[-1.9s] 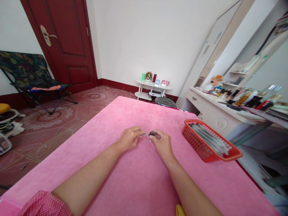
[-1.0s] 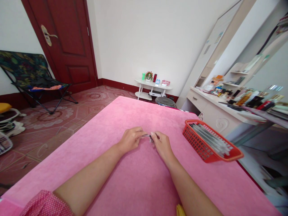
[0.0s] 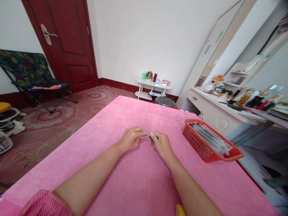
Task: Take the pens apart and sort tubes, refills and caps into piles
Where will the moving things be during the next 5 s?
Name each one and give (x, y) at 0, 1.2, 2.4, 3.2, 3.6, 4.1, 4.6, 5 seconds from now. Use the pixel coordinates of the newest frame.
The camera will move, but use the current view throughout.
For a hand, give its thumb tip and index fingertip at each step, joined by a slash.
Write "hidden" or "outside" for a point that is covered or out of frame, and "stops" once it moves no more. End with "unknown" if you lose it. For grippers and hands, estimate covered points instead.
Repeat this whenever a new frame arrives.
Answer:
translucent gray pen: (146, 136) (145, 136) (135, 125) (133, 123) (137, 125) (141, 128) (142, 128) (145, 130)
left hand: (139, 136)/(149, 135) (139, 137)/(149, 136) (134, 127)/(139, 124) (135, 122)/(133, 120) (133, 121)/(131, 121) (138, 124)/(134, 124) (140, 126)/(135, 125) (143, 128)/(141, 126)
right hand: (152, 133)/(151, 141) (151, 133)/(151, 143) (145, 142)/(140, 140) (150, 137)/(151, 138) (150, 137)/(148, 135) (151, 135)/(150, 134) (155, 134)/(151, 136) (151, 136)/(149, 141)

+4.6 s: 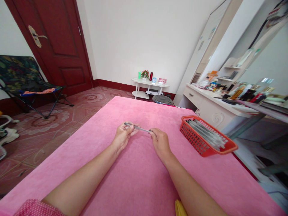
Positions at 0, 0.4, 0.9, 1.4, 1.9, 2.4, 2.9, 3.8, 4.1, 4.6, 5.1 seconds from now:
translucent gray pen: (138, 128) (141, 130) (168, 127) (166, 130) (215, 125) hidden hidden hidden hidden hidden hidden
red plastic basket: (206, 137) (206, 137) (206, 137) (206, 137) (206, 137) (206, 137) (206, 137) (206, 137) (206, 137) (206, 137) (191, 140)
bunch of gray pens: (206, 134) (206, 134) (206, 134) (206, 134) (206, 134) (206, 134) (206, 134) (206, 134) (206, 134) (206, 133) (189, 136)
left hand: (136, 126)/(132, 125) (139, 127)/(137, 125) (157, 157)/(161, 160) (158, 157)/(161, 140) unknown
right hand: (152, 133)/(148, 134) (147, 135)/(146, 140) (171, 130)/(170, 133) (170, 135)/(169, 135) (215, 126)/(214, 126) (199, 127)/(196, 122) (207, 127)/(202, 126) (225, 132)/(225, 125) (229, 148)/(225, 155) (216, 150)/(211, 146) (210, 154)/(201, 151)

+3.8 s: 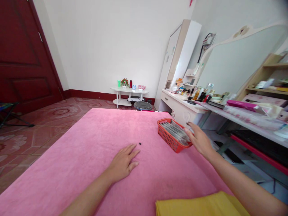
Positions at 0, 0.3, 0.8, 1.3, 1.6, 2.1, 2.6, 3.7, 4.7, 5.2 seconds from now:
red plastic basket: (174, 136) (174, 136) (175, 136) (163, 141) (138, 136) (116, 118) (117, 122) (115, 120) (115, 123) (121, 117)
bunch of gray pens: (175, 133) (175, 133) (175, 132) (161, 138) (137, 134) (114, 118) (115, 126) (114, 141) (113, 145) (113, 141)
right hand: (186, 130)/(186, 123) (191, 141)/(191, 147) (183, 144)/(181, 142) (178, 150)/(173, 148) (157, 142)/(150, 140) (128, 119)/(126, 118) (130, 123)/(128, 121) (128, 126)/(126, 123) (127, 122)/(127, 124) unknown

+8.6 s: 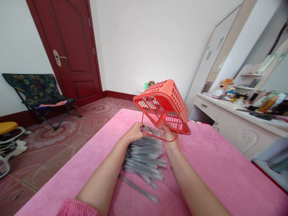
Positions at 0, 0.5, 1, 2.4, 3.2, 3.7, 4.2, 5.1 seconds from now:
red plastic basket: (163, 107) (170, 106) (162, 110) (155, 114) (235, 178) (248, 175) (243, 174) (249, 176)
left hand: (153, 135)/(154, 132) (144, 131)/(145, 129) (145, 116)/(139, 103) (124, 109)/(129, 112) (122, 126)/(123, 125) (123, 126)/(124, 125) (123, 126)/(124, 125) (119, 129)/(128, 127)
right hand: (162, 124)/(163, 121) (168, 125)/(171, 121) (172, 127)/(170, 125) (173, 128)/(170, 124) outside/(282, 201) outside (254, 205)/(252, 197) (169, 162)/(171, 145)

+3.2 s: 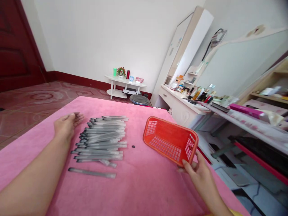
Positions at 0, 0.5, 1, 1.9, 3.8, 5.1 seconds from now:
red plastic basket: (170, 141) (176, 137) (175, 138) (178, 138) stops
bunch of gray pens: (102, 140) (102, 140) (102, 140) (102, 140) (97, 144) (93, 142)
left hand: (76, 115)/(78, 114) (77, 115)/(80, 114) (77, 115)/(79, 114) (67, 118)/(83, 115) (76, 122)/(86, 115) (80, 125)/(84, 116)
right hand: (182, 159)/(189, 147) (190, 165)/(181, 169) (177, 154)/(177, 150) (125, 141)/(130, 127) (108, 116)/(108, 113) (106, 137)/(114, 123)

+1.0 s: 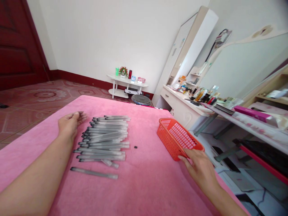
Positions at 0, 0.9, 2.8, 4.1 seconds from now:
bunch of gray pens: (105, 140) (105, 140) (100, 144) (96, 142)
left hand: (80, 114)/(83, 113) (71, 117)/(86, 114) (80, 121)/(89, 114) (84, 125)/(87, 115)
right hand: (181, 156)/(181, 152) (129, 142)/(134, 127) (112, 115)/(111, 113) (109, 137)/(117, 123)

